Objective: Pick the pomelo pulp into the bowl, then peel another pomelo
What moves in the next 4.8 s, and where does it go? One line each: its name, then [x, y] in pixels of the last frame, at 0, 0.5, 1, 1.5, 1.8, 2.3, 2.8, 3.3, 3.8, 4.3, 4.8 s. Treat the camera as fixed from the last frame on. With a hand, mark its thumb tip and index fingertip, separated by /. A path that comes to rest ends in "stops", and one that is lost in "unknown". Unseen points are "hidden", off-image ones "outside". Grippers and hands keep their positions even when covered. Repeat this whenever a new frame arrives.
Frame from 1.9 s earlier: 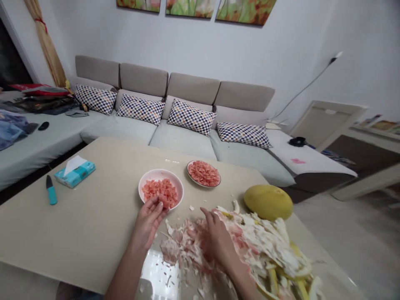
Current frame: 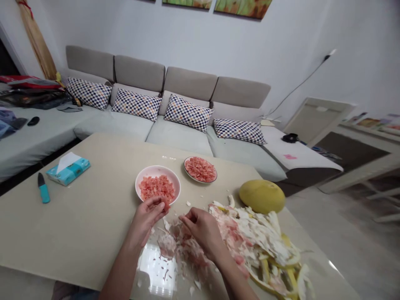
small chunk of pink pomelo pulp: [164, 204] [161, 202] [164, 200] [161, 196] [160, 196] [162, 196] [161, 199] [160, 200] [146, 195] [156, 202] [154, 199]
left hand: [165, 203]/[163, 198] [164, 202]/[161, 198] [165, 203]/[164, 199] [161, 194]/[158, 191] [161, 194]/[158, 191] [162, 194]/[159, 192] [160, 196]/[161, 197] [157, 199]/[160, 200] [151, 191]/[150, 193] [161, 196]/[162, 201] [152, 190]/[158, 190]
right hand: [183, 215]/[186, 223] [188, 220]/[182, 214] [164, 203]/[163, 203] [163, 193]/[161, 196] [163, 193]/[160, 195] [165, 192]/[163, 191] [162, 194]/[160, 194] [161, 195]/[160, 199] [167, 189]/[166, 186] [168, 200]/[165, 202] [188, 219]/[179, 207]

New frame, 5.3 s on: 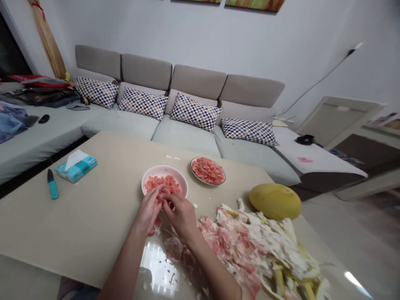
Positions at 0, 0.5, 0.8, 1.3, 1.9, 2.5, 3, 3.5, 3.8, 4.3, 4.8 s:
small chunk of pink pomelo pulp: [161, 197] [163, 195] [163, 193] [169, 198] [161, 192] hidden hidden hidden hidden hidden hidden
left hand: [161, 188]/[165, 185] [161, 185]/[166, 181] [164, 189]/[166, 188] [169, 195]/[170, 192] [161, 186]/[162, 185] [153, 181]/[160, 175] [156, 182]/[164, 182] [173, 200]/[176, 201] [157, 184]/[162, 183] [144, 180]/[159, 177] [145, 182]/[161, 178]
right hand: [165, 201]/[161, 199] [169, 196]/[166, 197] [176, 195]/[174, 199] [172, 195]/[171, 200] [178, 195]/[178, 202] [176, 199]/[175, 204] [180, 199]/[180, 204] [177, 198]/[177, 203] [191, 207]/[193, 216] [190, 219]/[184, 210] [171, 207]/[170, 212]

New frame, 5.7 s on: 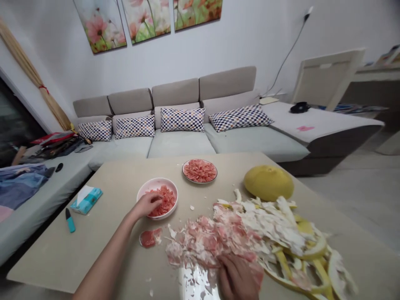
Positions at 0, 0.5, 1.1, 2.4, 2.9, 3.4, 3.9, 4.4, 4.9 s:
pink pomelo segment with white membrane: [149, 238] [149, 238] [148, 240] [168, 234] [169, 237] [170, 243] [171, 243] [171, 242] [173, 246]
left hand: [160, 201]/[163, 201] [146, 190]/[150, 188] [150, 251]/[147, 230] [165, 224]/[171, 221] [168, 228]/[171, 226] [172, 234]/[173, 232] [170, 233]/[174, 231] [171, 232]/[172, 230] [172, 235]/[175, 235]
right hand: [223, 268]/[219, 260] [223, 264]/[221, 259] [223, 262]/[220, 257] [173, 229]/[174, 234] [174, 232]/[171, 233] [177, 238]/[174, 241] [181, 237]/[177, 240] [179, 236]/[174, 237] [182, 237]/[178, 240]

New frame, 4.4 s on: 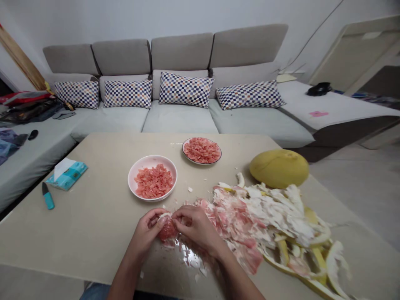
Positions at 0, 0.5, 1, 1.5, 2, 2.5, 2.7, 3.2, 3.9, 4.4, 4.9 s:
pink pomelo segment with white membrane: [167, 227] [170, 233] [173, 228] [170, 230] [165, 227] [166, 227] [166, 227] [164, 226] [156, 220] [153, 218] [153, 214]
left hand: [167, 217]/[168, 213] [169, 222]/[172, 220] [168, 224]/[167, 206] [169, 218]/[168, 213] [160, 215]/[159, 206] [165, 217]/[163, 209] [163, 214]/[165, 206] [159, 213]/[164, 211] [158, 215]/[160, 206] [160, 215]/[160, 210] [151, 211]/[156, 206]
right hand: [176, 220]/[171, 222] [180, 223]/[175, 225] [174, 218]/[173, 222] [170, 216]/[173, 221] [170, 214]/[172, 218] [166, 217]/[168, 224] [166, 216]/[165, 226] [171, 213]/[172, 225] [172, 210]/[174, 218] [170, 212]/[171, 217] [183, 203]/[182, 195]

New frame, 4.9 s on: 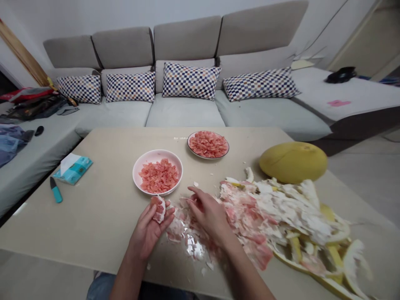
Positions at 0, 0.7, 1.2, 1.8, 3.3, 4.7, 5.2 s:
pink pomelo segment with white membrane: [158, 208] [157, 206] [146, 209] [151, 210] [152, 203] [147, 208] [146, 208]
left hand: [157, 206]/[162, 201] [153, 205]/[160, 194] [153, 206]/[155, 200] [157, 208]/[161, 200] [133, 204]/[155, 194] [148, 213]/[149, 202] [146, 210]/[145, 201]
right hand: [190, 198]/[188, 190] [165, 220]/[164, 220] [165, 181]/[159, 178] [161, 198]/[158, 203] [161, 211]/[159, 203] [157, 198]/[156, 200] [156, 195]/[156, 198]

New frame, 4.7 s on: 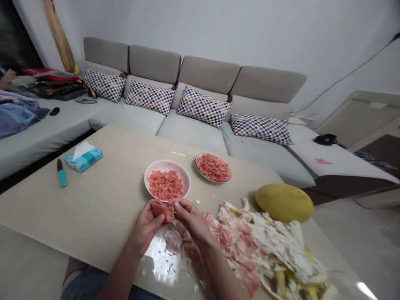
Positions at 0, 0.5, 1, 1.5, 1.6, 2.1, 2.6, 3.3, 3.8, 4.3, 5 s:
pink pomelo segment with white membrane: [162, 211] [161, 210] [156, 208] [154, 204] [154, 206] [155, 207] [155, 206] [158, 207] [160, 211] [160, 214] [160, 219]
left hand: [164, 215]/[162, 206] [162, 212]/[159, 203] [157, 211]/[155, 201] [153, 206]/[153, 198] [153, 206]/[155, 199] [154, 206]/[155, 200] [154, 206]/[154, 198] [159, 210]/[158, 197] [155, 212]/[160, 193] [161, 214]/[162, 196] [161, 226]/[163, 200]
right hand: [176, 203]/[169, 205] [175, 200]/[170, 204] [177, 195]/[173, 197] [165, 206]/[159, 196] [160, 215]/[155, 200] [166, 205]/[162, 207] [175, 186]/[170, 182] [170, 210]/[166, 215] [169, 208]/[169, 216] [168, 209]/[169, 219] [182, 205]/[181, 214]

